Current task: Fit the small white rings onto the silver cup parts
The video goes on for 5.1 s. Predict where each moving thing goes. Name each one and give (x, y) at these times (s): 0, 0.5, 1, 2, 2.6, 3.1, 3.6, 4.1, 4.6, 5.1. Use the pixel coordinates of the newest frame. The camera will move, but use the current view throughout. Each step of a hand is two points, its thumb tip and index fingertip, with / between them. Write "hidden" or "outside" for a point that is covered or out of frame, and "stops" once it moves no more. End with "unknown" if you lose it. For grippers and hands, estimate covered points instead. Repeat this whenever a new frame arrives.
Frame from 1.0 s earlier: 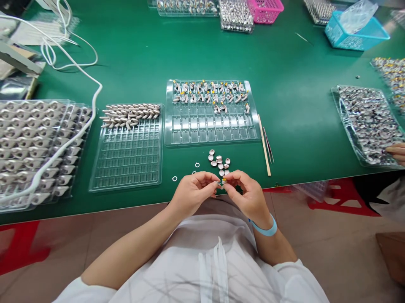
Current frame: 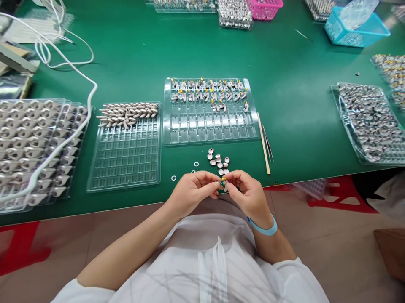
small silver assembly with yellow tab: (223, 183) (221, 184) (219, 190) (222, 185) (220, 190) (219, 191) (217, 193) (215, 197) (218, 182) (224, 182)
left hand: (222, 186)/(222, 184) (221, 192)/(220, 189) (217, 194)/(218, 192) (222, 191)/(224, 183) (218, 192)/(224, 184) (214, 192)/(221, 185) (215, 193)/(224, 189) (214, 195)/(222, 194) (218, 183)/(219, 177) (222, 184)/(222, 179)
right hand: (227, 185)/(224, 180) (227, 185)/(223, 181) (225, 190)/(220, 187) (228, 186)/(225, 180) (226, 189)/(225, 186) (225, 188)/(220, 188) (223, 191)/(221, 197) (220, 194)/(219, 201) (226, 185)/(226, 172) (226, 189)/(226, 180)

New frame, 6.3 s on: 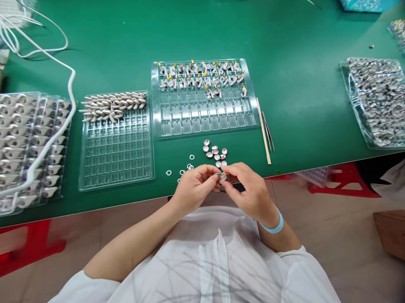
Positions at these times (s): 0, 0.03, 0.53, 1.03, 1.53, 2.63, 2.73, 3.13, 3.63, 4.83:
left hand: (221, 176)/(222, 176) (221, 176)/(222, 177) (217, 177)/(221, 176) (217, 180)/(220, 178) (219, 184)/(222, 175) (216, 183)/(223, 177) (216, 182)/(223, 177) (216, 182)/(224, 178) (218, 183)/(218, 175) (223, 181)/(223, 178)
right hand: (227, 181)/(221, 170) (226, 181)/(220, 170) (223, 181)/(215, 171) (222, 182)/(215, 174) (225, 180)/(222, 173) (225, 181)/(226, 183) (226, 181)/(226, 183) (226, 182)/(227, 185) (224, 183)/(224, 170) (223, 180)/(226, 181)

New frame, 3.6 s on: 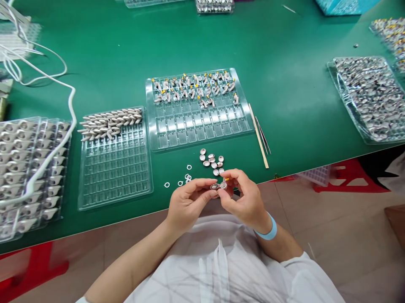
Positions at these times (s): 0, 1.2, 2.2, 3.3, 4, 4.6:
left hand: (215, 192)/(216, 184) (220, 190)/(220, 187) (215, 188)/(214, 188) (216, 183)/(217, 182) (218, 184)/(216, 185) (214, 186)/(216, 184)
right hand: (221, 192)/(221, 178) (221, 188)/(224, 189) (216, 188)/(222, 188) (222, 186)/(216, 182) (223, 187)/(218, 179) (220, 189)/(213, 178)

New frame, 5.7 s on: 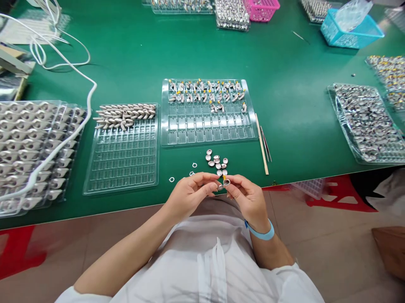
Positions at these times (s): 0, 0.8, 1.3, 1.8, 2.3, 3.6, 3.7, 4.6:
right hand: (228, 186)/(224, 179) (228, 190)/(225, 180) (226, 186)/(225, 182) (225, 185)/(222, 181) (226, 190)/(220, 185) (229, 186)/(225, 188) (229, 186)/(226, 187) (228, 185)/(224, 183)

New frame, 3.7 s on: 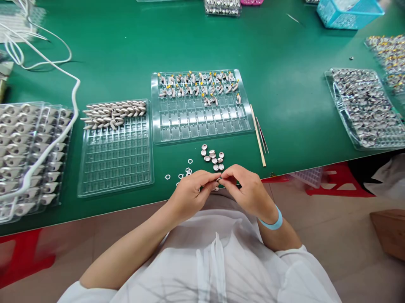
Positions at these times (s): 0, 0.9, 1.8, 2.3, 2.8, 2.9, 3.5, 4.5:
left hand: (215, 183)/(225, 176) (220, 180)/(224, 176) (212, 177)/(217, 174) (212, 176)/(217, 173) (214, 179)/(222, 172) (213, 180)/(223, 172) (210, 183)/(225, 176) (212, 180)/(220, 174)
right hand: (225, 180)/(222, 181) (224, 179)/(220, 177) (218, 183)/(213, 180) (218, 183)/(213, 180) (221, 178)/(218, 179) (220, 178)/(218, 180) (218, 182)/(221, 184) (217, 179)/(217, 181)

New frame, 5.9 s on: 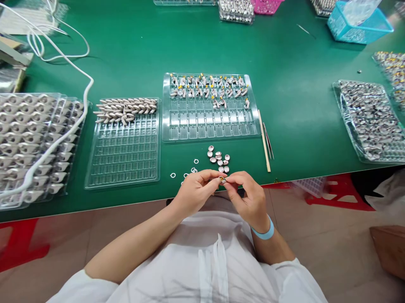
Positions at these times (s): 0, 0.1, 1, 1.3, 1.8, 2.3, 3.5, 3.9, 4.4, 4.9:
left hand: (222, 180)/(227, 179) (222, 181)/(227, 180) (223, 185)/(224, 186) (223, 186)/(224, 189) (224, 185)/(222, 188) (224, 181)/(217, 188) (222, 187)/(225, 177) (217, 186)/(228, 182) stops
right hand: (229, 186)/(226, 183) (229, 186)/(225, 182) (230, 184)/(223, 181) (229, 184)/(223, 183) (228, 184)/(220, 180) (226, 189)/(220, 175) (228, 186)/(224, 178) (226, 187)/(220, 179) (227, 189)/(223, 180) (227, 188)/(224, 182)

